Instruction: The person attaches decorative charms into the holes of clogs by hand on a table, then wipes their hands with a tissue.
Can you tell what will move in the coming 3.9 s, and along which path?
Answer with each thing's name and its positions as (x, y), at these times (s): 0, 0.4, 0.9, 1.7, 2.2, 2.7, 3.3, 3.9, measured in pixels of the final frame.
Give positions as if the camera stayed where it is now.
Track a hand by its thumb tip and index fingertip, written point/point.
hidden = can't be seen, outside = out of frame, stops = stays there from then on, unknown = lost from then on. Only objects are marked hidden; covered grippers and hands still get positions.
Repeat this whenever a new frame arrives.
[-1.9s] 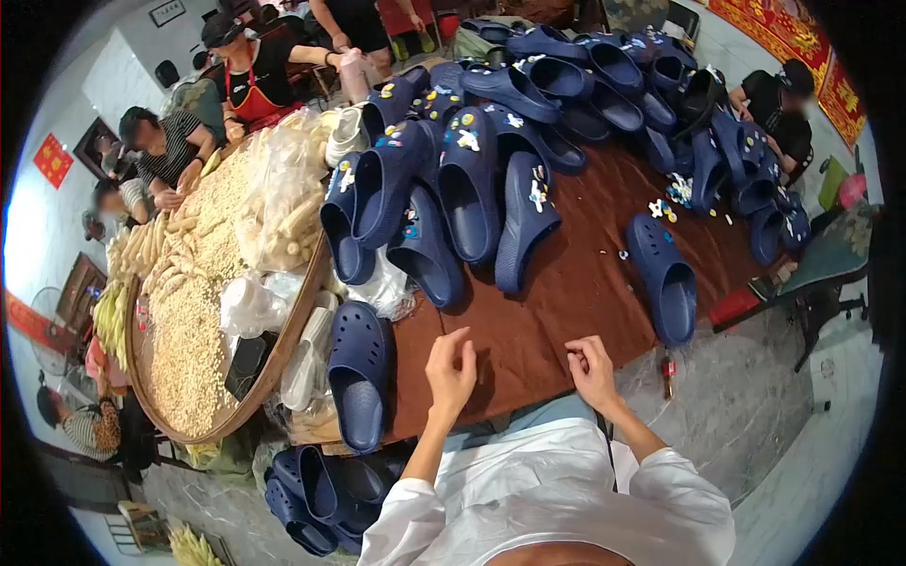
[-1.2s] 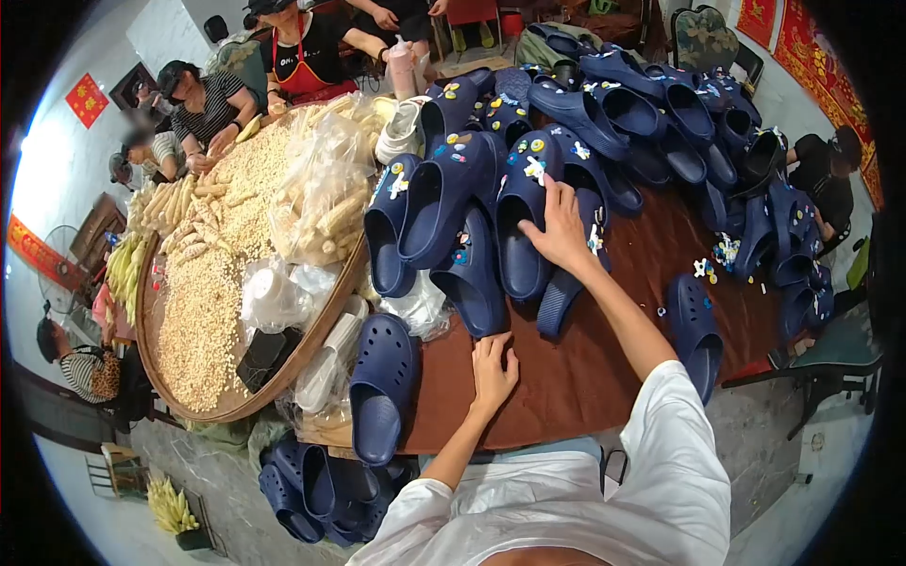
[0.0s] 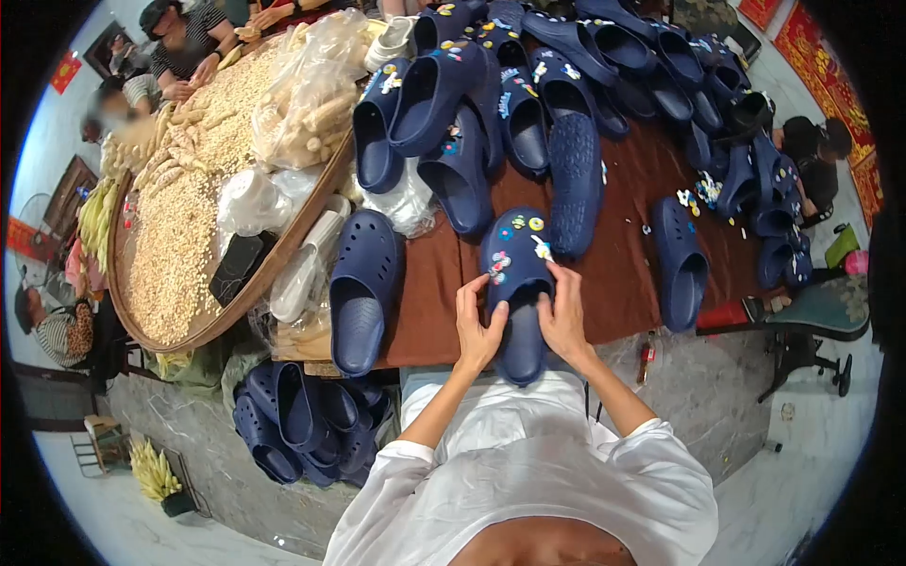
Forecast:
navy clog with green, yellow and white charms: (518, 290) (514, 293) (477, 315) (438, 291) stops
navy clog with heart, yellow and white charms: (575, 187) (577, 188) (579, 247) (515, 271) stops
plain navy clog: (679, 262) (679, 262) (679, 262) (679, 262) (670, 258) (648, 254) stops
left hand: (502, 304)/(486, 278) (497, 318)/(483, 280) (450, 349)/(450, 310) (428, 335)/(407, 311) (606, 329)/(622, 310) (614, 231)/(614, 207) (622, 238)/(619, 214) (622, 238)/(619, 214)
right hand: (545, 292)/(553, 261) (571, 231)/(583, 221) (558, 313)/(582, 295) (567, 338)/(580, 315) (660, 278)/(672, 264) (714, 248)/(723, 243) (728, 218)/(741, 227) (732, 200)/(736, 212)

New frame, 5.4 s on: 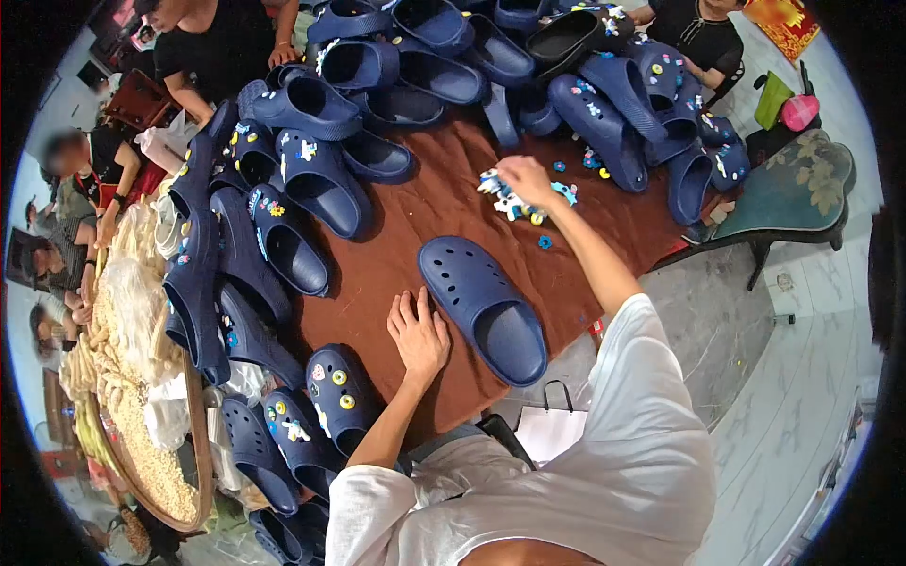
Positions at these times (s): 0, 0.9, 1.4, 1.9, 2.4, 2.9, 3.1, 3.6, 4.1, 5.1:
navy clog with small pink and white charms: (597, 130) (597, 130) (619, 154) (608, 169) stops
bunch of blue, white and yellow charms: (517, 195) (524, 201) (524, 201) (510, 199) (500, 195) (500, 188) (492, 196) (403, 187) (269, 139) (265, 109)
left hand: (437, 317)/(421, 292) (437, 315)/(423, 288) (436, 313)/(422, 287) (436, 312)/(420, 287) (436, 220)/(424, 194) (497, 194)/(483, 185) (485, 192)/(475, 187) (365, 198)/(374, 181) (354, 301)/(347, 277) (355, 302)/(346, 272)
right hand: (498, 173)/(497, 168) (554, 156)/(555, 146) (599, 154)/(617, 151) (540, 191)/(541, 176) (483, 220)/(504, 175) (486, 211)/(485, 177) (477, 219)/(471, 188) (387, 183)/(392, 173) (251, 146)/(257, 142) (261, 114)/(282, 112)

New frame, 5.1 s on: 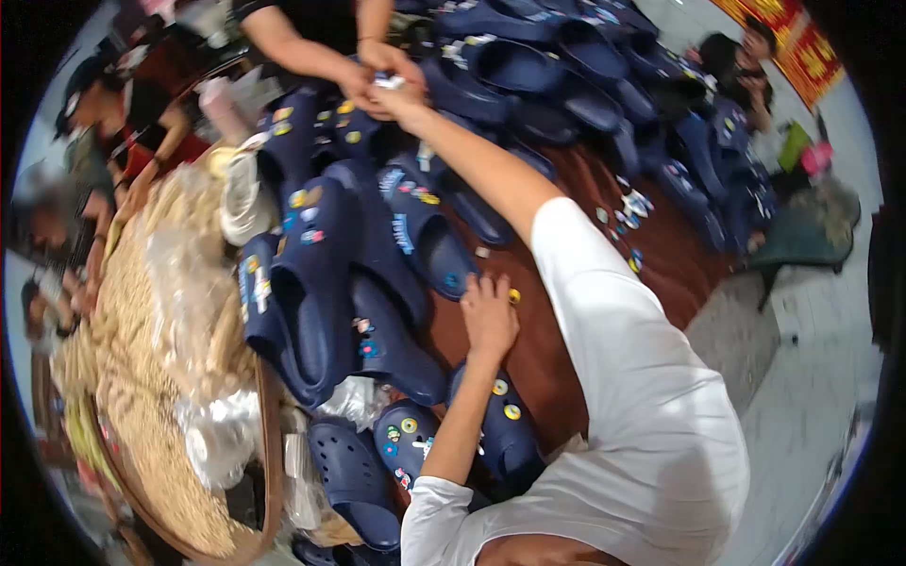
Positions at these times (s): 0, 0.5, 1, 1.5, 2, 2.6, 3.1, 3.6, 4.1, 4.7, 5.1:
bunch of blue, white and yellow charms: (388, 85) (368, 32) hidden hidden hidden hidden hidden hidden hidden hidden hidden
small handful of blue and white charms: (631, 209) (631, 209) (631, 209) (632, 208) (605, 210) (624, 224) (624, 227) (622, 222) (564, 225) (416, 207) (373, 142)
white figure charm: (532, 230) (532, 230) (532, 230) (532, 230) (532, 230) (532, 230) (520, 230) (502, 253) stops
left hand: (508, 308)/(505, 276) (510, 308)/(508, 275) (511, 307)/(511, 277) (524, 298)/(511, 259) (518, 266)/(500, 246) (543, 258)/(533, 256) (539, 231)/(528, 218) (537, 257)/(531, 253) (509, 277)/(519, 274) (392, 202)/(407, 186) (355, 137)/(360, 123)
right hand: (385, 88)/(404, 93) (358, 98)/(402, 81) (627, 210)/(625, 205) (612, 239)/(646, 206) (604, 211)/(612, 197) (623, 227)/(627, 219) (624, 225)/(629, 219) (619, 222)/(627, 217) (552, 242)/(555, 234) (411, 211)/(411, 181) (528, 304)/(525, 296)

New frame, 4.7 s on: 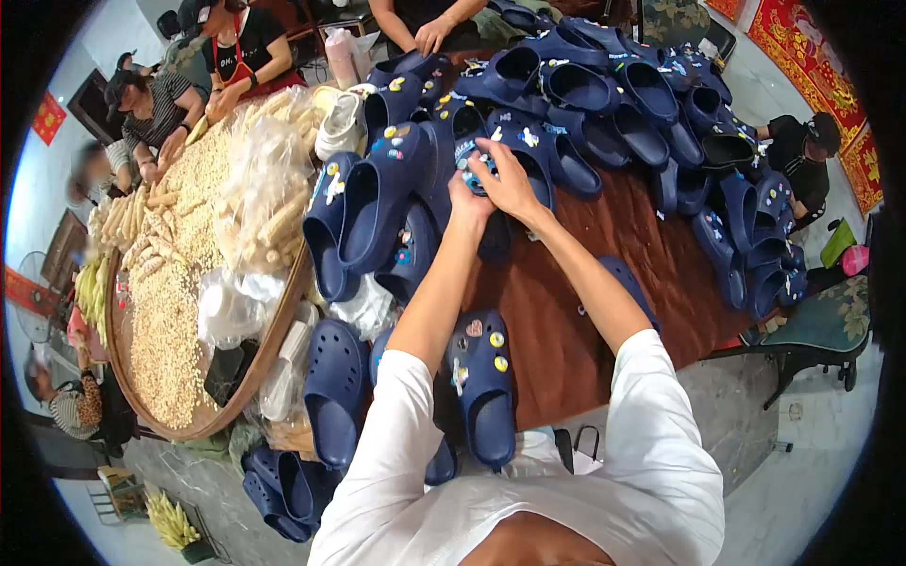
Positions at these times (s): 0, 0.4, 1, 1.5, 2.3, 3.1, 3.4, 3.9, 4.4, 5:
plain navy clog: (627, 293) (627, 293) (627, 293) (627, 293) (627, 293) (627, 293) (627, 293) (618, 323) (585, 321) (585, 321)
small handful of blue and white charms: (477, 173) (461, 115) hidden hidden hidden hidden hidden hidden hidden hidden
white figure charm: (532, 235) (532, 235) (532, 235) (532, 235) (533, 239) (487, 122) hidden hidden hidden hidden
left hand: (460, 160)/(475, 152) (445, 107)/(452, 99) (457, 102)/(466, 107) (485, 225)/(493, 212) (499, 393)/(512, 374) (488, 393)/(510, 370) (485, 393)/(510, 371) (564, 399)/(578, 381) (587, 391)/(597, 360) (592, 390)/(598, 354)
right hand: (472, 160)/(478, 141) (543, 274)/(542, 266) (549, 318)/(550, 307) (574, 321)/(572, 297) (541, 244)/(543, 240) (483, 129)/(482, 123) (564, 199)/(559, 190) (655, 314)/(645, 315) (654, 251)/(657, 240) (657, 217)/(659, 208)

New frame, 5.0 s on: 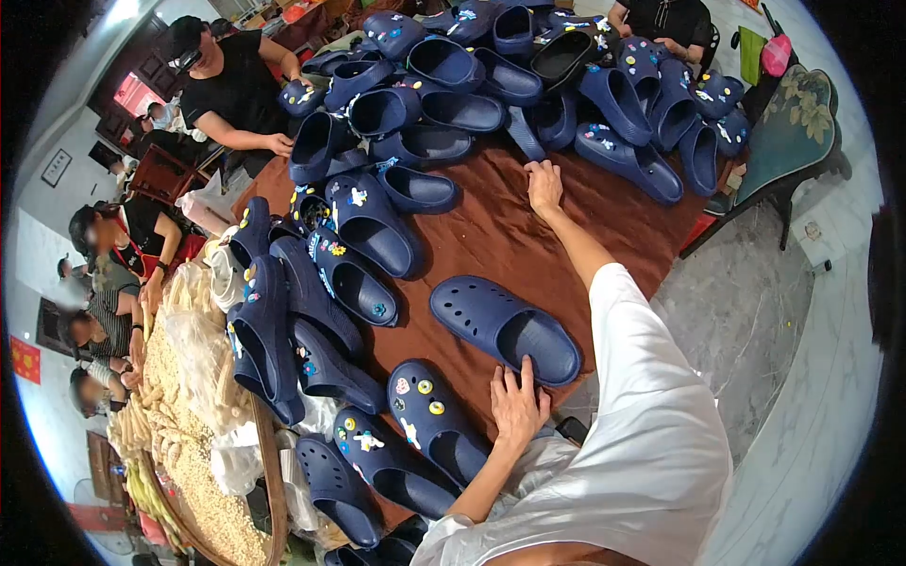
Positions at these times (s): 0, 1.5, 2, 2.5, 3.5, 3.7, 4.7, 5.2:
plain navy clog: (505, 328) (505, 328) (505, 328) (505, 328) (507, 317) (511, 321) (536, 295) (536, 295)
small white and blue charm: (528, 167) (502, 224) (502, 224) (502, 224) (502, 224) (502, 224) (496, 229) hidden
blue flower charm: hidden hidden (551, 190) (527, 245) (457, 383) stops
left hand: (542, 391)/(525, 357) (542, 391)/(525, 354) (539, 390)/(520, 354) (517, 440)/(512, 416) (433, 461)/(413, 435) (433, 460)/(412, 438) unknown
right hand: (532, 173)/(528, 163) (531, 149)/(546, 149) (541, 192)/(554, 183) (520, 280)/(514, 265) (503, 372)/(508, 353) (506, 377)/(509, 364) (494, 235)/(487, 228) (450, 367)/(440, 367)

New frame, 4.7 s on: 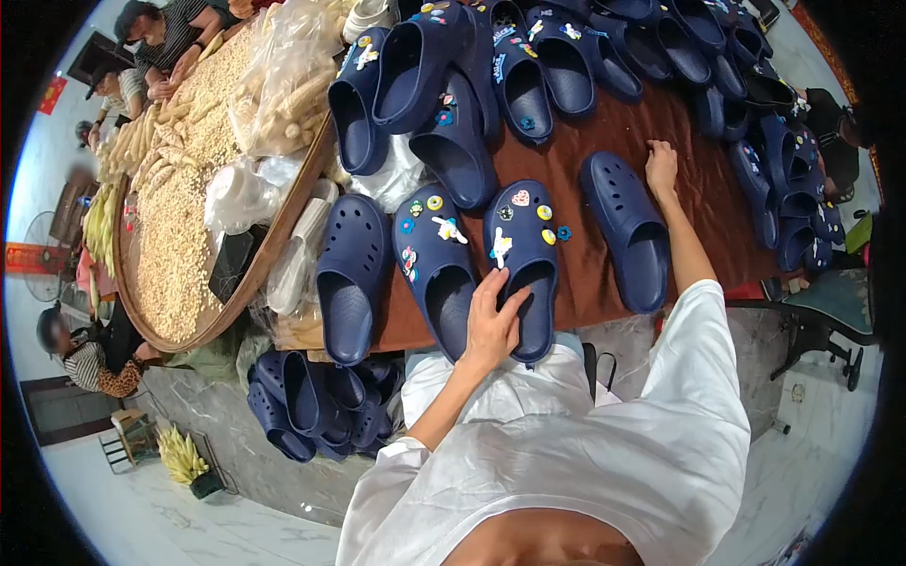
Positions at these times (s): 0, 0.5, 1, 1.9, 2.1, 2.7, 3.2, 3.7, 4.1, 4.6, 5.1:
teal flower charm: (527, 123) (527, 123) (527, 123) (548, 150) (559, 188) hidden hidden hidden hidden hidden hidden
navy clog with yellow round charms: (497, 14) (497, 14) (497, 14) (497, 14) (497, 14) (497, 14) (485, 7) outside outside outside outside
right hand: (652, 149)/(649, 140) (600, 207)/(590, 201) (552, 139)/(543, 129) (556, 153)/(551, 146) (567, 187)/(562, 182) (504, 20)/(508, 21) (482, 24)/(498, 24) outside outside outside outside

